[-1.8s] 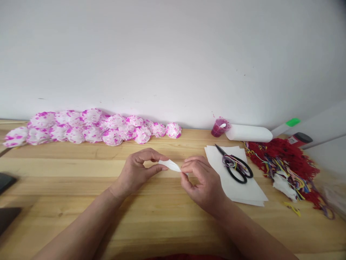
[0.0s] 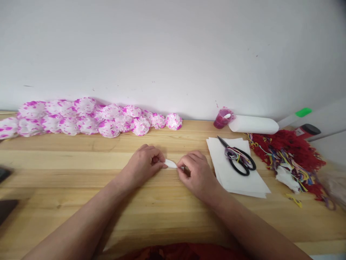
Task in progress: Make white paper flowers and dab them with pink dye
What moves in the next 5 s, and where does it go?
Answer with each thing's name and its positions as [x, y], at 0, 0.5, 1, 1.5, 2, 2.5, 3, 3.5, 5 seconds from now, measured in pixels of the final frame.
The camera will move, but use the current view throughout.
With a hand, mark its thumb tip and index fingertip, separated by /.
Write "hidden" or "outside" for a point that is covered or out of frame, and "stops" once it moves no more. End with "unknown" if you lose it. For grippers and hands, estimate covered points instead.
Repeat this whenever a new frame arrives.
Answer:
left hand: [165, 163]/[163, 163] [168, 165]/[167, 162] [164, 162]/[164, 162] [166, 166]/[168, 146] [166, 165]/[166, 160] [169, 165]/[168, 158] [167, 162]/[164, 159] [168, 160]/[166, 156] [166, 163]/[160, 161]
right hand: [182, 166]/[181, 170] [182, 166]/[181, 170] [182, 166]/[181, 170] [183, 166]/[180, 169] [184, 166]/[181, 169] [183, 166]/[182, 169] [183, 165]/[182, 168] [185, 164]/[182, 166] [188, 163]/[185, 165]

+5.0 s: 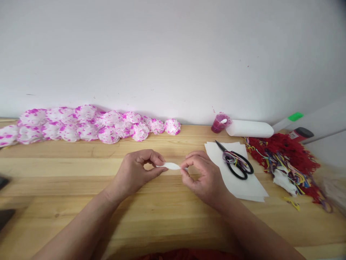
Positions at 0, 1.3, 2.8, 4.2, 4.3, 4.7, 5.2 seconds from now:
left hand: [165, 168]/[159, 167] [165, 166]/[167, 161] [165, 165]/[169, 162] [170, 169]/[173, 165] [171, 171]/[174, 166] [172, 171]/[173, 167] [170, 169]/[172, 167]
right hand: [187, 168]/[183, 170] [187, 170]/[185, 171] [186, 170]/[184, 172] [181, 169]/[179, 171] [182, 169]/[180, 171] [182, 171]/[182, 174] [179, 171]/[177, 168]

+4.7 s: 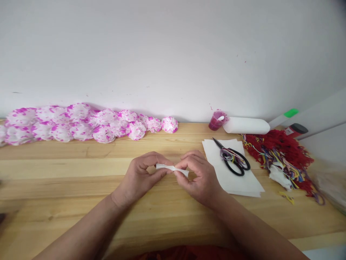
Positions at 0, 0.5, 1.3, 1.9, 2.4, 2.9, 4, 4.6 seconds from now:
left hand: [169, 169]/[171, 166] [167, 167]/[169, 165] [165, 161]/[168, 161] [171, 170]/[170, 163] [170, 169]/[168, 164] [171, 175]/[174, 165] [166, 171]/[175, 164] [166, 170]/[174, 163]
right hand: [179, 169]/[179, 173] [176, 169]/[174, 166] [177, 169]/[174, 165] [179, 167]/[176, 164] [179, 168]/[175, 164] [176, 170]/[174, 169] stops

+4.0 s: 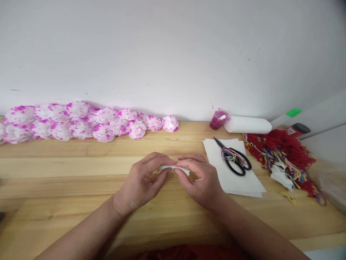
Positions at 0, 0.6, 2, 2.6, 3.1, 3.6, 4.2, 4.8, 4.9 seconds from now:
pleated white paper: [174, 167] [173, 167] [173, 168] [174, 166] [175, 167] [173, 168] [173, 169] [168, 161] [167, 157]
left hand: [166, 171]/[176, 163] [167, 170]/[174, 162] [167, 169]/[170, 169] [168, 166]/[167, 158] [169, 166]/[165, 163] [170, 169]/[174, 165] [170, 170]/[170, 169] [167, 165]/[164, 163] [165, 161]/[162, 160]
right hand: [179, 168]/[175, 166] [180, 169]/[174, 167] [177, 170]/[176, 169] [180, 169]/[177, 169] [180, 168]/[178, 168] [178, 169]/[175, 171] [178, 170]/[176, 171] [189, 161]/[190, 157] [212, 149]/[210, 149]

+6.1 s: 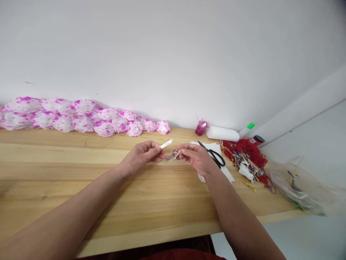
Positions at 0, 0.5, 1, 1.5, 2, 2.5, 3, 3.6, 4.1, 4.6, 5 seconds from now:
pleated white paper: [162, 147] [161, 145] [162, 144] [161, 144] [155, 138] [162, 155] [155, 142] [167, 161] [165, 151] [166, 154] [167, 155]
small bundle of multicolored yarn strands: [174, 155] [169, 157] [164, 160] [163, 163] [171, 163] [174, 163] [196, 150] [204, 150] stops
yellow yarn strand: hidden hidden hidden hidden [161, 152] [169, 147] [176, 142] [161, 167] [167, 167] stops
left hand: [163, 148]/[160, 151] [162, 146]/[160, 149] [162, 146]/[160, 148] [162, 146]/[159, 148] [155, 141]/[153, 144] [163, 158]/[161, 158] [154, 143]/[151, 147] [167, 163]/[164, 164] [165, 152]/[161, 155] [166, 156]/[163, 157] [166, 157]/[164, 158]
right hand: [181, 150]/[178, 148] [173, 153]/[174, 153] [170, 155]/[171, 154] [165, 160]/[165, 154] [170, 155]/[172, 160] [171, 156]/[171, 158] [192, 144]/[192, 148] [168, 164]/[164, 149] [162, 163]/[162, 163] stops

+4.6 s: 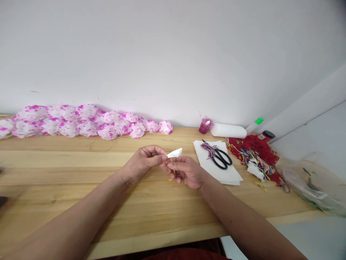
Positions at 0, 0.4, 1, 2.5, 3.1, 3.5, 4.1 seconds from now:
pleated white paper: [169, 155] [169, 156] [169, 156] [162, 148] [161, 150] [171, 169] [162, 150]
yellow yarn strand: [172, 168] [171, 168] [167, 169] [166, 157] [165, 159] [175, 160] [164, 159]
left hand: [169, 158]/[166, 159] [169, 158]/[167, 159] [169, 157]/[167, 158] [162, 151]/[159, 150] [158, 152]/[158, 151] [166, 169]/[169, 168] [161, 152]/[159, 150]
right hand: [167, 165]/[166, 167] [167, 165]/[167, 165] [165, 167]/[166, 167] [168, 160]/[171, 164] [171, 167]/[169, 170] [180, 155]/[179, 160] [168, 166]/[169, 173]

